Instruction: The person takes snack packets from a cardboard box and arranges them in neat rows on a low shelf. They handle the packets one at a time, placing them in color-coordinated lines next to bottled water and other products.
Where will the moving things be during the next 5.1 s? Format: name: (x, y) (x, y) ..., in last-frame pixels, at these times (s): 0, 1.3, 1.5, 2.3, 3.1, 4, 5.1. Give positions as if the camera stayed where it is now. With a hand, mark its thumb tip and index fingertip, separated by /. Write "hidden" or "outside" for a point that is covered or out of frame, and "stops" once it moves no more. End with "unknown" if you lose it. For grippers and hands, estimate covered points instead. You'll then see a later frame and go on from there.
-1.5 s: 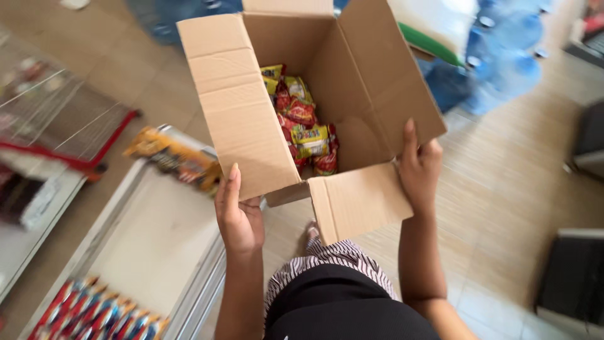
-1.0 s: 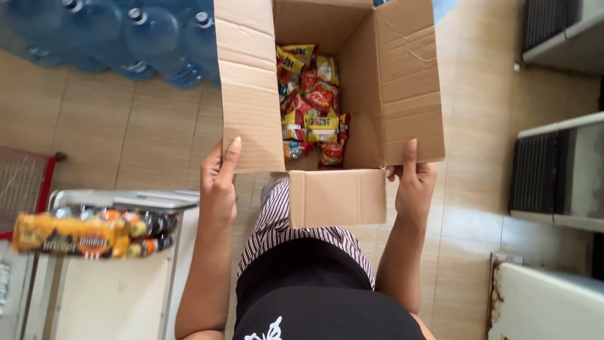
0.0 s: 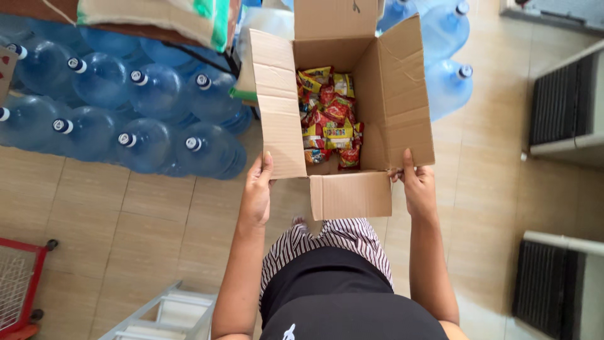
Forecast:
open cardboard box: (338, 111) (289, 89) (289, 88) (301, 88) (312, 105) stops
blue and red snack packet: (316, 156) (316, 156) (316, 156) (316, 156) hidden (235, 139) (227, 153)
left hand: (268, 158)/(278, 149) (254, 106)/(244, 94) (253, 104)/(246, 93) (260, 101)/(252, 89) (269, 121)/(261, 88) (239, 145)/(237, 141) (231, 159)/(233, 157)
right hand: (407, 152)/(395, 158) (314, 106)/(325, 92) (315, 108)/(321, 95) (319, 108)/(328, 107) (289, 88)/(292, 68) (290, 124)/(292, 120) (271, 140)/(274, 130)

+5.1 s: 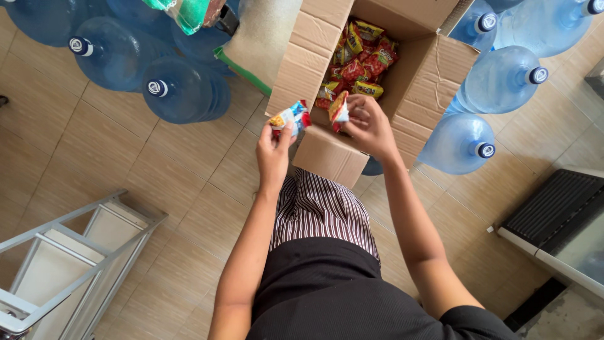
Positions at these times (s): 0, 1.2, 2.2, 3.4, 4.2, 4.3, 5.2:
blue and red snack packet: (290, 119) (332, 126) (322, 142) (333, 145) (222, 301) (220, 306) (77, 230)
blue and red snack packet: (339, 110) (349, 120) (334, 131) (347, 147) hidden hidden hidden
bunch of red and yellow snack packets: hidden hidden (366, 80) (490, 55) outside outside (9, 265)
left hand: (289, 123)/(288, 119) (335, 124)/(326, 115) (322, 138)/(313, 134) (332, 142)/(323, 134) (228, 295)/(218, 292) (226, 300)/(217, 296) (81, 227)/(75, 223)
right hand: (342, 121)/(349, 109) (368, 95)/(396, 62) (343, 102)/(344, 61) (451, 43)/outside (232, 314)/(200, 294) (228, 316)/(194, 297) (53, 226)/(34, 188)

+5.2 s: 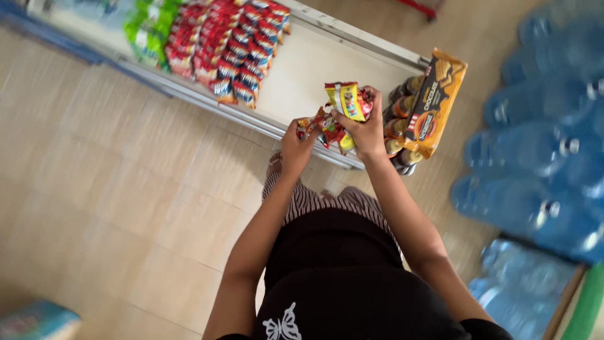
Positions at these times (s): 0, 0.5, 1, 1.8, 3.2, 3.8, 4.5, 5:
blue and red snack packet: (308, 127) (312, 107) (312, 96) (298, 84) (256, 55) (278, 54) (298, 67) (324, 52)
blue and red snack packet: hidden (321, 108) (324, 96) (309, 89) (323, 42) (326, 36) stops
bunch of red and yellow snack packets: (345, 111) (372, 111) (365, 94) stops
left hand: (319, 129)/(311, 123) (318, 106)/(312, 103) (317, 92)/(315, 93) (296, 86)/(300, 86) (252, 56)/(254, 55) (270, 52)/(276, 45) (280, 59)/(289, 63) (258, 57)/(271, 56)
right hand: (334, 115)/(358, 94) (350, 124)/(383, 97) (353, 109)/(379, 97) (327, 98)/(319, 83) (332, 42)/(334, 36) (297, 66)/(296, 54) (309, 77)/(309, 75) (332, 57)/(336, 55)

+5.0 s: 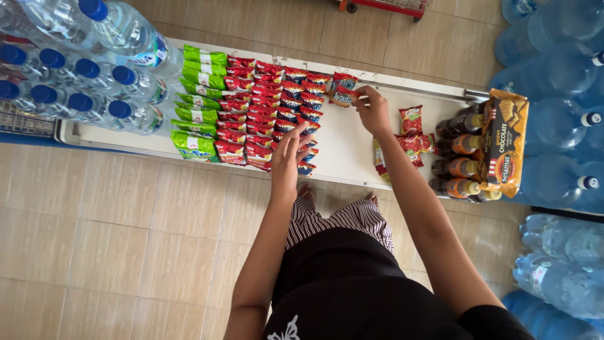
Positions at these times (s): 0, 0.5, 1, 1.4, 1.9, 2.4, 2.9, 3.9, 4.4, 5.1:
red Garuda snack packet: hidden hidden hidden (419, 150) (407, 160) (380, 175) (344, 169) (319, 157) (340, 153) (268, 139)
red Garuda snack packet: hidden hidden hidden hidden (429, 144) (429, 144) (419, 145) (319, 146) (353, 156) (349, 110)
left hand: (292, 134)/(302, 125) (301, 141)/(311, 136) (328, 144)/(337, 140) (358, 161)/(363, 155) (358, 162)/(362, 157) (375, 186)/(386, 163) (350, 169)/(347, 161) (322, 155)/(317, 143) (347, 166)/(341, 146) (266, 139)/(265, 133)
right hand: (353, 98)/(356, 94) (348, 98)/(359, 86) (403, 132)/(423, 121) (416, 154)/(426, 157) (388, 157)/(411, 141) (386, 169)/(388, 156) (407, 147)/(422, 137) (328, 184)/(327, 170) (353, 169)/(360, 159) (346, 118)/(353, 112)

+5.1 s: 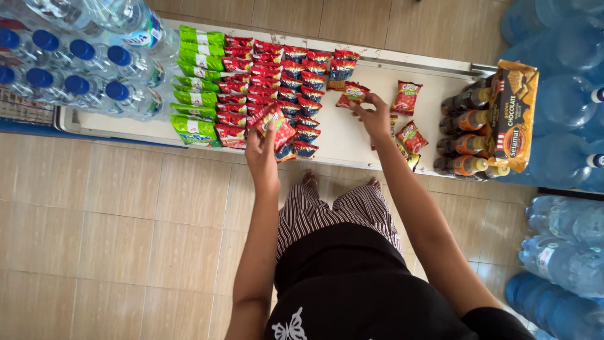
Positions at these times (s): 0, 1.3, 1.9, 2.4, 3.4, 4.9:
red Garuda snack packet: (272, 127) (268, 139) (261, 169) (256, 163) (262, 159) (338, 100)
red Garuda snack packet: (353, 95) (339, 77) stops
left hand: (270, 126)/(269, 120) (262, 138)/(265, 131) (246, 164)/(263, 159) (240, 161)/(256, 151) (247, 156)/(261, 146) (294, 149)/(301, 136)
right hand: (351, 104)/(358, 98) (338, 89)/(348, 82) (282, 154)/(277, 133) (275, 155)/(272, 136) (299, 157)/(303, 135) (340, 109)/(350, 100)

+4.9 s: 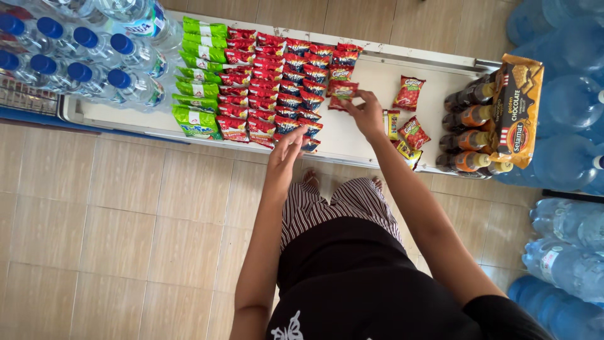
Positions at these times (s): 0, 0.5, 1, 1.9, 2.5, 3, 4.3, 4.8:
red Garuda snack packet: (342, 94) (337, 94) (340, 91) (340, 87) (341, 83) (338, 84) (346, 83) (346, 83)
red Garuda snack packet: (409, 93) (409, 93) (409, 93) (409, 93) (409, 93) (409, 93) (409, 93) (395, 99)
yellow snack packet: (390, 125) (390, 125) (390, 125) (390, 125) (390, 125) (390, 125) (340, 133) (311, 134)
left hand: (298, 139)/(304, 127) (289, 139)/(297, 132) (288, 138)/(295, 131) (290, 141)/(299, 135) (289, 145)/(298, 138) (289, 147)/(298, 140) (348, 130)/(347, 128) (313, 130)/(314, 128)
right hand: (343, 103)/(354, 94) (331, 106)/(351, 83) (334, 101)/(350, 82) (332, 98)/(355, 73) (335, 93)/(355, 71) (335, 94)/(357, 68) (367, 142)/(381, 119) (393, 96)/(403, 98)

